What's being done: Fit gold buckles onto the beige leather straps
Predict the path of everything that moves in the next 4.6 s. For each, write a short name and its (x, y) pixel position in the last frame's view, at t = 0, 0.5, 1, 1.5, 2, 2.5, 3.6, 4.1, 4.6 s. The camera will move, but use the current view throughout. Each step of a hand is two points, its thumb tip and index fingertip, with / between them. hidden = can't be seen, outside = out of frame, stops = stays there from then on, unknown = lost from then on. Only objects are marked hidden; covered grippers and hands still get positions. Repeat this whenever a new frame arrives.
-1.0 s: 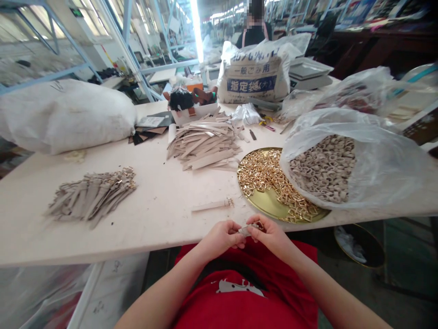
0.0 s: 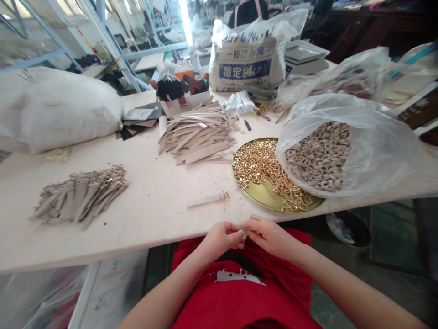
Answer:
beige leather strap with gold buckle: (243, 234) (246, 237) (244, 230) (242, 229) (241, 233) (239, 230) (214, 198) (194, 200) (194, 200)
left hand: (246, 235)/(243, 236) (248, 239)/(247, 239) (244, 234)/(243, 230) (242, 234)/(241, 240) (245, 240)/(241, 248) (244, 236)/(238, 244) (209, 199)/(209, 205) (203, 155)/(203, 153) (190, 167)/(193, 168)
right hand: (249, 233)/(244, 237) (250, 236)/(247, 242) (249, 230)/(248, 234) (246, 227)/(243, 225) (245, 231)/(241, 228) (245, 225)/(238, 223) (228, 201)/(226, 197) (228, 207)/(223, 207) (227, 210)/(223, 211)

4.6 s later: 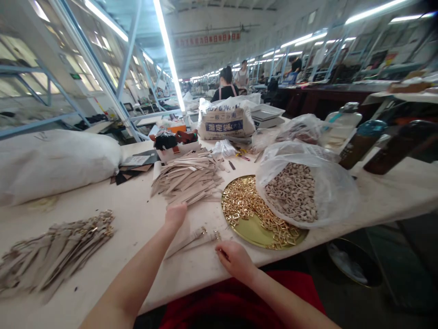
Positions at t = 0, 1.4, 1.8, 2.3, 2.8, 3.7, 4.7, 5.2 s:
beige leather strap: hidden (219, 236) (205, 242) (202, 241) (206, 260) (231, 256) (223, 261) (221, 264)
small beige leather loop: hidden hidden (247, 241) (240, 240) (243, 243) (227, 261) hidden hidden
left hand: (182, 209)/(185, 210) (224, 238)/(221, 237) (217, 239)/(217, 239) (213, 239)/(208, 236) (219, 253)/(216, 249) (228, 254)/(230, 244) (233, 245)/(232, 250) (234, 256)/(231, 265)

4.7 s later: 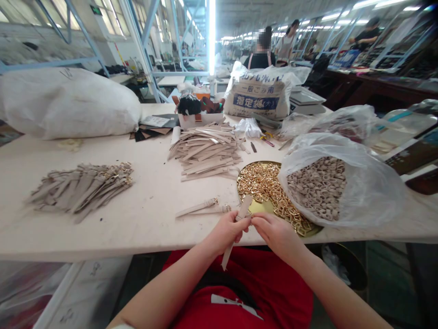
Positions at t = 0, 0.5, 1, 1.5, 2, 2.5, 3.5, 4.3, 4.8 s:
beige leather strap: (236, 228) (234, 230) (232, 225) (234, 232) (235, 240) (238, 238) (242, 234) (245, 234) (246, 235)
gold buckle: hidden (247, 221) (251, 217) (247, 226) (238, 238) (239, 237) (243, 234) stops
left hand: (251, 217)/(247, 221) (249, 227)/(244, 234) (237, 224)/(236, 230) (235, 236)/(234, 241) (243, 243)/(241, 248) (242, 237)/(238, 244) (244, 238)/(242, 244) stops
right hand: (256, 226)/(249, 226) (250, 226)/(247, 219) (255, 219)/(253, 213) (252, 228)/(247, 219) (243, 238)/(238, 232) (244, 236)/(243, 235) (248, 231)/(245, 235) (248, 234)/(248, 239) (247, 236)/(247, 237)

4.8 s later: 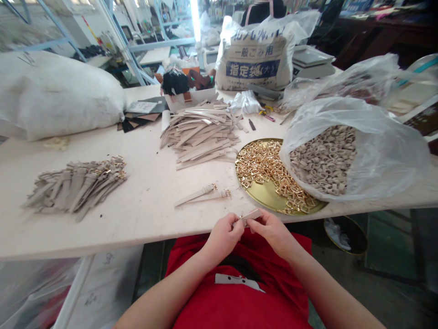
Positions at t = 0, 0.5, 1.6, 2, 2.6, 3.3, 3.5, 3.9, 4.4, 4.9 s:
beige leather strap: (245, 219) (245, 217) (247, 219) (249, 201) (242, 208) (242, 223) (246, 229) (243, 228) (241, 225) (245, 238)
gold buckle: (242, 219) (239, 217) hidden hidden (237, 210) (250, 224) (251, 225) (258, 219) (258, 223) (260, 235)
small beige leather loop: hidden hidden hidden (283, 182) (249, 202) (248, 225) (252, 233) (245, 227) (243, 225) (247, 238)
left hand: (242, 222)/(241, 231) (246, 220)/(245, 216) (250, 218)/(245, 228) (252, 203)/(249, 215) (243, 210)/(247, 207) (244, 225)/(239, 223) (249, 234)/(244, 232) (247, 235)/(244, 230) (242, 226)/(244, 224) (246, 238)/(250, 235)
right hand: (246, 221)/(246, 222) (250, 218)/(247, 221) (310, 171)/(310, 173) (287, 179)/(285, 182) (248, 206)/(246, 204) (249, 221)/(246, 226) (254, 227)/(252, 233) (250, 222)/(252, 216) (247, 221)/(246, 222) (249, 233)/(248, 237)

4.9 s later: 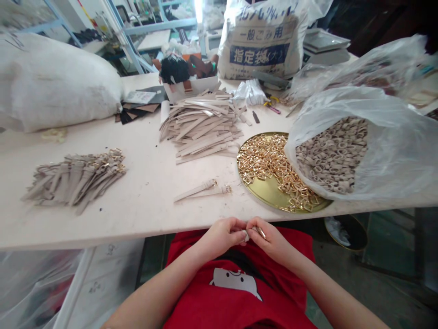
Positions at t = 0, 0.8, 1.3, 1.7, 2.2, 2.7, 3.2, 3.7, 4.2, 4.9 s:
beige leather strap: (244, 235) (242, 260) (242, 267) (217, 211) (201, 194) stops
beige leather strap: hidden hidden hidden hidden (195, 153) (214, 159) (234, 222) (248, 227) (245, 216) (242, 235)
gold buckle: (260, 232) (257, 252) (259, 254) (240, 217) (225, 189) stops
small beige leather loop: (246, 236) (246, 270) hidden hidden hidden hidden hidden hidden hidden hidden
left hand: (246, 236)/(249, 233) (251, 276)/(243, 286) (248, 293)/(240, 302) (213, 217)/(212, 222) (200, 156)/(201, 157) (203, 154)/(203, 155) (234, 221)/(240, 218) (259, 214)/(265, 207) (254, 205)/(260, 196) (258, 218)/(257, 218)
right hand: (249, 231)/(248, 235) (251, 265)/(244, 258) (248, 276)/(239, 264) (219, 207)/(214, 204) (224, 189)/(222, 186) (242, 182)/(237, 178) (282, 202)/(276, 198) (320, 159)/(319, 154) unknown

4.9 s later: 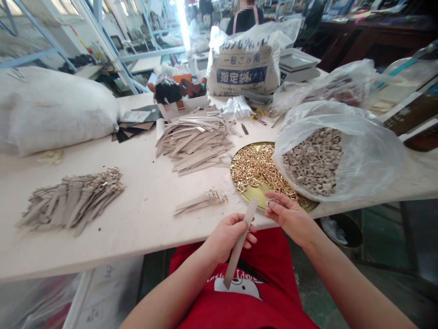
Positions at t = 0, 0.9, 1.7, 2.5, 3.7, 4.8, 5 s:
beige leather strap: (240, 242) (237, 221) (227, 199) (229, 215) (236, 213) (240, 219) (234, 209)
small beige leather loop: (270, 202) (250, 209) hidden hidden hidden hidden hidden
gold buckle: hidden hidden hidden (244, 207) (235, 213) (232, 217) hidden
left hand: (252, 224)/(252, 225) (237, 222)/(240, 232) (229, 201)/(231, 207) (237, 205)/(236, 209) (235, 216)/(236, 225) (242, 221)/(239, 219) (238, 214)/(236, 222)
right hand: (271, 203)/(267, 195) (254, 207)/(252, 209) (249, 186)/(247, 187) (246, 202)/(245, 203) (238, 214)/(237, 215) (245, 223)/(239, 226) (275, 197)/(270, 194)

